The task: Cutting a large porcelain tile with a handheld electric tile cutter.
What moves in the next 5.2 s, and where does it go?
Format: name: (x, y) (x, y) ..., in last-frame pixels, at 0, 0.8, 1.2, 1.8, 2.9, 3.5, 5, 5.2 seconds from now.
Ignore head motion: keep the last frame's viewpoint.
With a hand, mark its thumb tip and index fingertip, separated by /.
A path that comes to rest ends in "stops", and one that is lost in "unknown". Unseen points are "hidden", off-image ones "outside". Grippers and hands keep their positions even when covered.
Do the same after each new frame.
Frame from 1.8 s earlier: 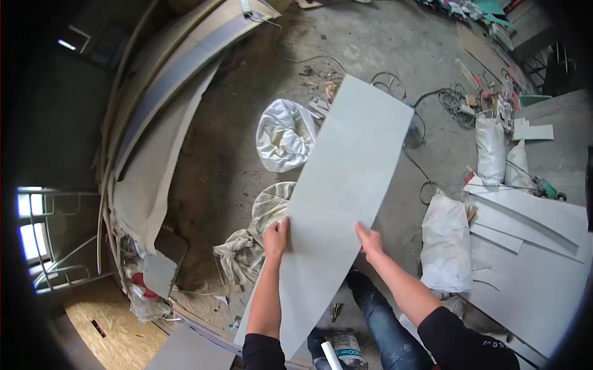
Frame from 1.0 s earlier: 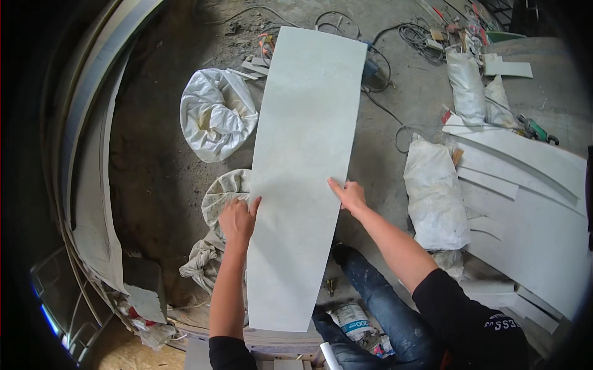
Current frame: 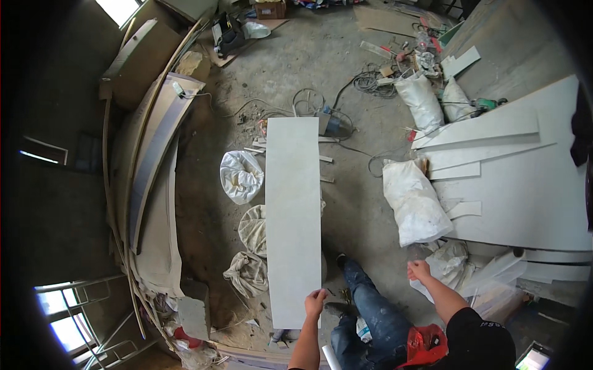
blue and silver electric tile cutter: (335, 125) (335, 125) (335, 125) (330, 128) (353, 122) (330, 106) stops
left hand: (323, 288)/(323, 289) (361, 253)/(354, 253) (340, 226)/(343, 232) (361, 217)/(362, 228) (295, 198)/(284, 189) stops
right hand: (408, 261)/(408, 269) (423, 186)/(423, 195) (392, 138)/(393, 145) (329, 116)/(332, 115) (371, 110)/(361, 120) (343, 102)/(338, 111) (337, 102)/(333, 111) (337, 102)/(333, 111)

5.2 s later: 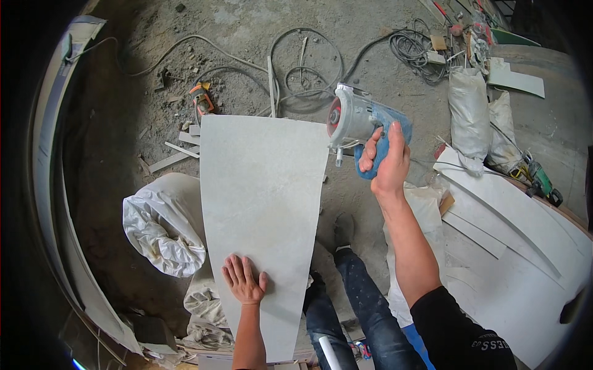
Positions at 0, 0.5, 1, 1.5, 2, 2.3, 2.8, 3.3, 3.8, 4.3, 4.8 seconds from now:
blue and silver electric tile cutter: (365, 125) (362, 127) (358, 128) (355, 129) (355, 132) (354, 134) (353, 139) (352, 143) (350, 146) (350, 151) (348, 157)
right hand: (399, 122)/(378, 137) (397, 123)/(375, 136) (397, 124)/(376, 138) (396, 123)/(375, 136) (396, 125)/(375, 139) (395, 127)/(375, 141) (396, 130)/(375, 145) (395, 133)/(374, 146) (394, 137)/(373, 150) (394, 140)/(373, 152) unknown

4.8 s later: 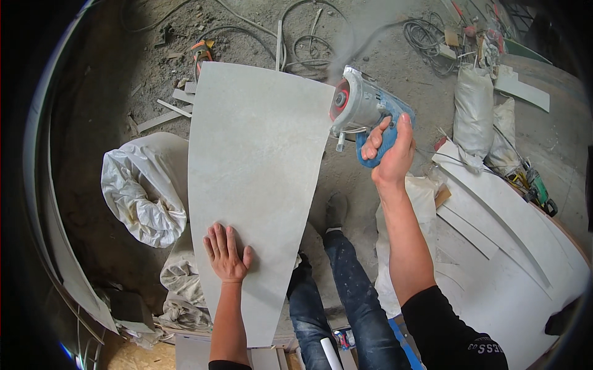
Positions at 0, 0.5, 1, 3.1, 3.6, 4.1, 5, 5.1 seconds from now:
blue and silver electric tile cutter: (369, 108) (367, 112) (366, 116) (361, 131) (360, 135) (360, 139) (358, 147) (358, 148)

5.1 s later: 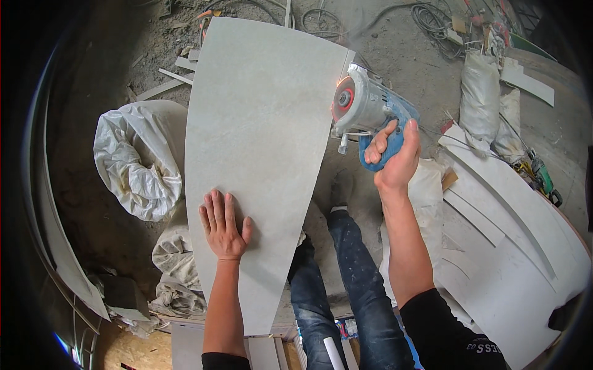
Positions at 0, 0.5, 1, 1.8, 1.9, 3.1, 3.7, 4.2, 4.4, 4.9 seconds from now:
blue and silver electric tile cutter: (372, 108) (370, 111) (374, 107) (371, 108) (372, 108) (370, 114) (369, 117) (367, 120) stops
right hand: (415, 122)/(388, 130) (412, 124)/(386, 132) (417, 122)/(390, 129) (415, 119)/(389, 129) (415, 120)/(388, 129) (415, 125)/(388, 134) (414, 129)/(386, 138) (413, 130)/(386, 139) (412, 132)/(385, 140) (411, 137)/(384, 145)

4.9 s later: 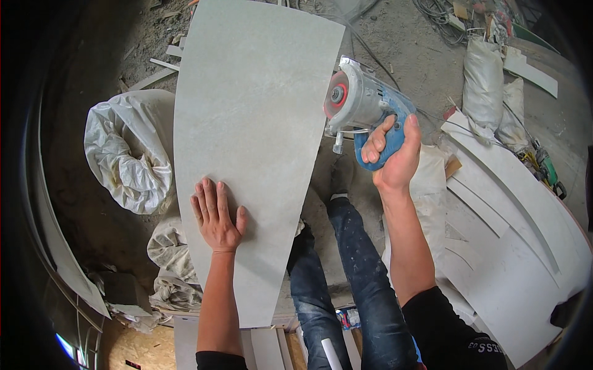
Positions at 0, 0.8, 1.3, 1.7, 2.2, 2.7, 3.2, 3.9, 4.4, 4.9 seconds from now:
blue and silver electric tile cutter: (367, 105) (365, 110) (364, 113) (363, 114) (362, 117) (360, 123) (359, 124) (358, 131) (357, 134) (355, 139)
left hand: (239, 204)/(218, 181) (238, 234)/(223, 215) unknown
right hand: (415, 118)/(385, 126) (410, 123)/(382, 135) (409, 122)/(381, 132) (409, 124)/(382, 132) (409, 127)/(382, 136) (409, 133)/(380, 142) (406, 136)/(379, 144) (404, 142)/(377, 150) (403, 146)/(375, 154) (402, 152)/(374, 158)

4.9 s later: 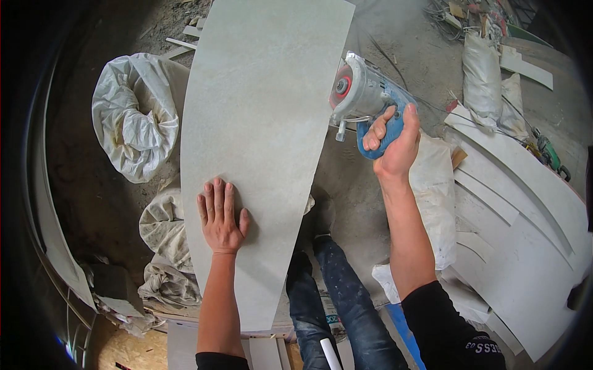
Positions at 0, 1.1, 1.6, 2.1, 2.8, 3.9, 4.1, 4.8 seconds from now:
blue and silver electric tile cutter: (369, 96) (367, 105) (366, 109) (365, 113) (365, 115) (362, 125) stops
right hand: (415, 106)/(388, 116) (412, 114)/(386, 125) (410, 120)/(384, 129) (410, 126)/(384, 135) (408, 126)/(382, 135) (406, 137)/(379, 146) stops

